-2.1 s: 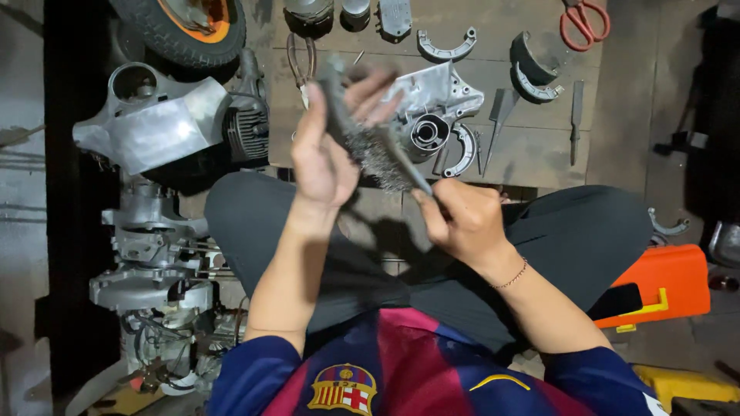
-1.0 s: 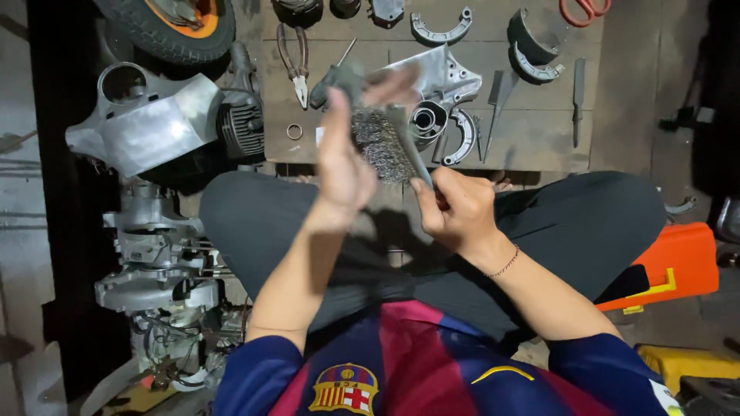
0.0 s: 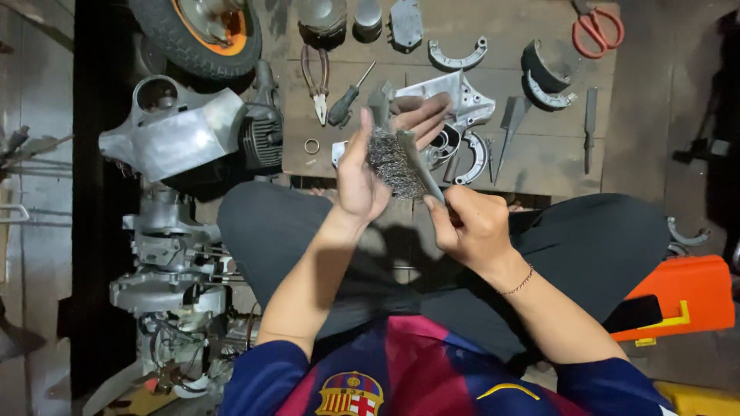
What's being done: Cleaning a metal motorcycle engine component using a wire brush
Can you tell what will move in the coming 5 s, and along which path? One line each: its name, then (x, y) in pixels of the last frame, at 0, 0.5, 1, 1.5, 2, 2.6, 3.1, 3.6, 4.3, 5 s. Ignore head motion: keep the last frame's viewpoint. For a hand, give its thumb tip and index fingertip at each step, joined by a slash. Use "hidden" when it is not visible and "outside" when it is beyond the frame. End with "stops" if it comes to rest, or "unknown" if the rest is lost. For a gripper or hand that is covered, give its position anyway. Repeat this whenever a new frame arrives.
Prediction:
curved metal brake shoe: (377, 121) (344, 122) (385, 123) (355, 118) (392, 129) (360, 135) (383, 137) (348, 124) (392, 131) (377, 135)
wire brush with red handle: (413, 173) (407, 171) (423, 164) (412, 171) (428, 163) (461, 151) (425, 161) (411, 168) (433, 157) (428, 155)
left hand: (355, 106)/(433, 100) (309, 90)/(379, 69) (372, 120)/(394, 102) (330, 95)/(375, 71) (408, 130)/(454, 113) (327, 97)/(383, 87) (365, 115)/(405, 101) (319, 93)/(369, 64) (389, 108)/(400, 95) (361, 104)/(389, 97)
right hand: (433, 196)/(449, 218) (425, 196)/(447, 218) (435, 191)/(454, 217) (428, 195)/(451, 217) (440, 190)/(462, 214) (467, 181)/(487, 210) (439, 187)/(459, 212) (427, 192)/(447, 214) (447, 183)/(462, 213) (443, 181)/(460, 211)

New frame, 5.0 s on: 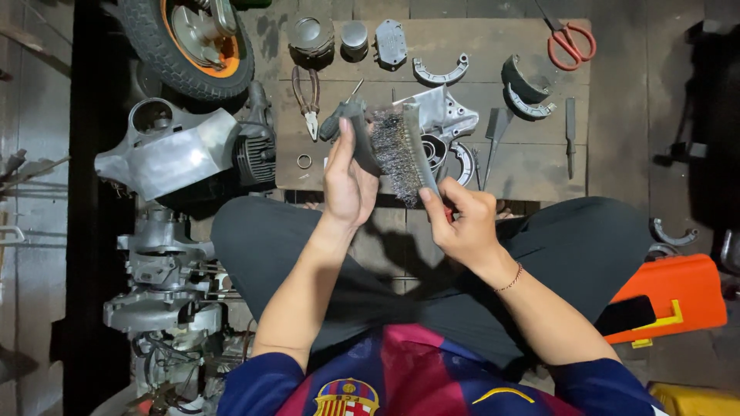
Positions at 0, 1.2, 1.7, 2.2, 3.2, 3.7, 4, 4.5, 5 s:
curved metal brake shoe: (362, 148) (352, 144) (373, 147) (351, 143) (382, 148) (402, 152) (433, 161) (479, 188) (479, 172)
wire brush with red handle: (412, 165) (401, 172) (407, 169) (427, 159) (418, 157) (444, 151) (547, 135) (565, 185) (546, 184)
left hand: (346, 120)/(371, 112) (328, 117)/(377, 98) (374, 132)/(396, 116) (328, 113)/(365, 94) (368, 130)/(391, 114) (396, 127)/(406, 104) (416, 125)/(465, 115) (484, 154)/(512, 145) (514, 172)/(507, 156)
right hand: (427, 189)/(445, 217) (416, 197)/(436, 218) (420, 194)/(440, 218) (436, 185)/(450, 210) (429, 182)/(440, 206) (452, 180)/(462, 210) (534, 168)/(521, 193) (548, 211)/(536, 237) (551, 205)/(521, 228)

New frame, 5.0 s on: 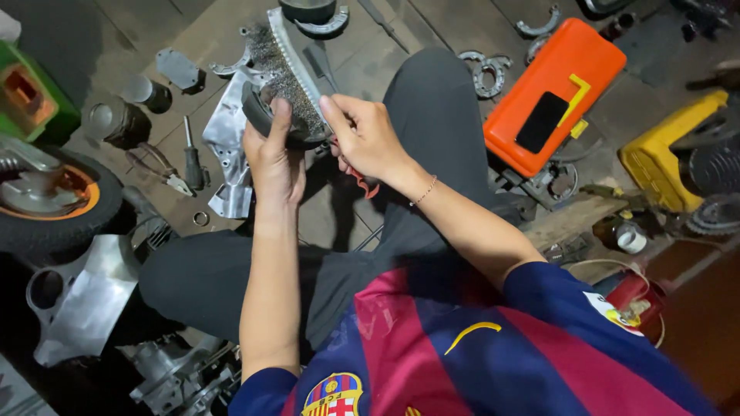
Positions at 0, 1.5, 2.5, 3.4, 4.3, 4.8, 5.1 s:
curved metal brake shoe: (264, 122) (255, 126) (189, 170) (164, 188) (203, 179) (176, 182) (154, 175)
wire brush with red handle: (304, 89) (286, 110) (236, 162) (233, 193) (229, 162) (233, 163) (219, 79)
left hand: (286, 99)/(276, 90) (226, 103)/(245, 79) (149, 156)/(166, 128) (114, 173)/(161, 139) (181, 158)/(201, 133) (129, 159)/(164, 132) (87, 155)/(127, 137)
right hand: (323, 101)/(328, 137) (309, 131)/(322, 136) (264, 178)/(273, 182) (263, 204)/(281, 208) (255, 174)/(269, 179) (266, 173)/(278, 179) (248, 104)/(265, 118)

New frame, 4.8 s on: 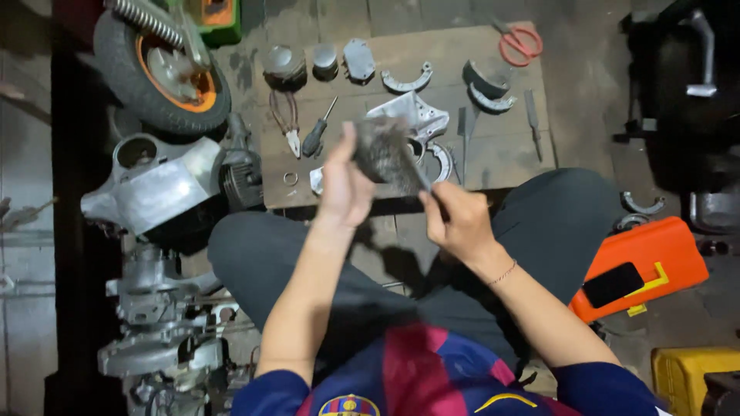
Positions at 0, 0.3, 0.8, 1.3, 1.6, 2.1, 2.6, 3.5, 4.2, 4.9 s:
curved metal brake shoe: (362, 156) (351, 140) (356, 77) (358, 95) (366, 98) (360, 81) (339, 98) (410, 19) (394, 37) (375, 37)
wire brush with red handle: (405, 169) (462, 110) outside (445, 26) (460, 38) (466, 31) (432, 60) (463, 33) (451, 37) (416, 48)
left hand: (353, 120)/(379, 116) (324, 97)/(356, 102) (330, 34)/(368, 37) (335, 51)/(372, 54) (345, 47)/(372, 60) (351, 49)/(359, 41) (321, 52)/(365, 80) (392, 6)/(405, 2) (383, 43)/(390, 45) (362, 34)/(376, 51)
right hand: (425, 193)/(429, 202) (469, 140)/(469, 157) (468, 26)/(464, 57) (459, 48)/(457, 74) (466, 60)/(457, 73) (473, 51)/(457, 57) (441, 78)/(428, 79) (448, 58)/(463, 44) (403, 78)/(447, 48) (427, 75)/(423, 72)

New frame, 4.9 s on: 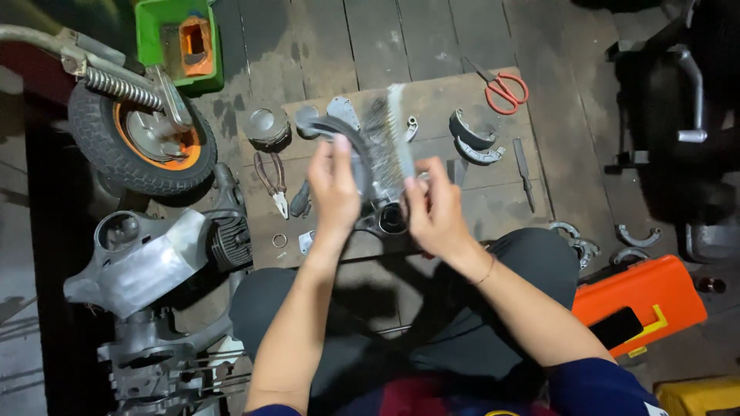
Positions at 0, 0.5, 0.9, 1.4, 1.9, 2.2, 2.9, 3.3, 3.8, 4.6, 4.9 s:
curved metal brake shoe: (354, 141) (363, 149) (340, 148) (351, 150) (366, 147) (360, 145) (363, 145) (327, 142) (366, 152) (372, 146) (347, 139)
wire brush with red handle: (398, 153) (402, 151) (388, 166) (428, 132) (410, 150) (406, 152) (407, 152) (379, 176) (410, 152) (442, 128) (433, 131)
left hand: (340, 142)/(356, 153) (348, 152)/(361, 164) (322, 140)/(341, 148) (328, 137)/(348, 137) (356, 152)/(369, 162) (348, 148)/(362, 160) (355, 147)/(366, 162) (311, 141)/(333, 141) (353, 155)/(366, 167) (365, 148)/(381, 158) (332, 142)/(344, 154)
right hand: (411, 180)/(406, 175) (414, 178)/(409, 173) (399, 194)/(396, 184) (434, 156)/(425, 153) (418, 174)/(413, 168) (413, 176)/(407, 171) (416, 178)/(410, 172) (392, 200)/(385, 196) (415, 174)/(409, 169) (446, 153)/(436, 149) (438, 155)/(428, 153)

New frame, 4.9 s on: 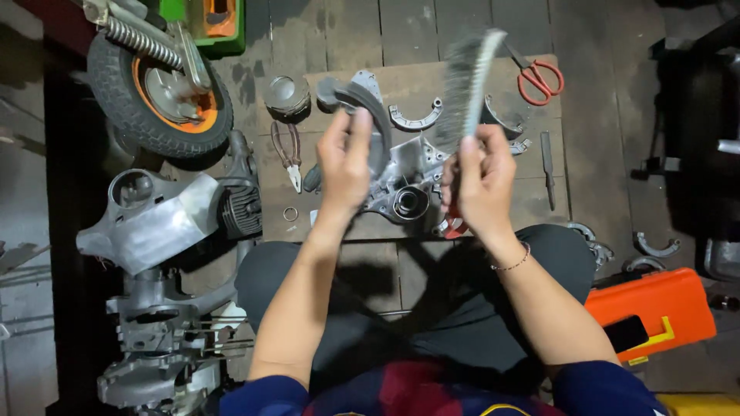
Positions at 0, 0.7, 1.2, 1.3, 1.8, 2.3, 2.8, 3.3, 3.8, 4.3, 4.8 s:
curved metal brake shoe: (375, 113) (392, 133) (377, 127) (394, 133) (349, 116) (370, 117) (372, 114) (337, 108) (373, 105) (379, 109) (372, 118)
wire brush with red handle: (467, 113) (429, 133) (418, 147) (432, 141) (457, 124) (433, 139) (459, 128) (457, 123) (462, 128) (441, 129) (417, 144)
left hand: (359, 114)/(370, 129) (389, 138)/(390, 158) (370, 125)/(374, 150) (387, 133)/(390, 159) (322, 101)/(339, 99) (348, 112)/(361, 118) (345, 100)/(366, 90) (312, 106)/(321, 97) (362, 110)/(360, 95) (365, 112)/(370, 99) (372, 107)/(372, 90)
right hand: (469, 139)/(458, 137) (443, 160)/(434, 158) (427, 174)/(420, 170) (437, 168)/(428, 164) (459, 148)/(446, 145) (436, 160)/(428, 158) (460, 143)/(451, 148) (459, 142)/(449, 145) (462, 145)/(452, 144) (446, 156)/(444, 153) (433, 170)/(432, 167)

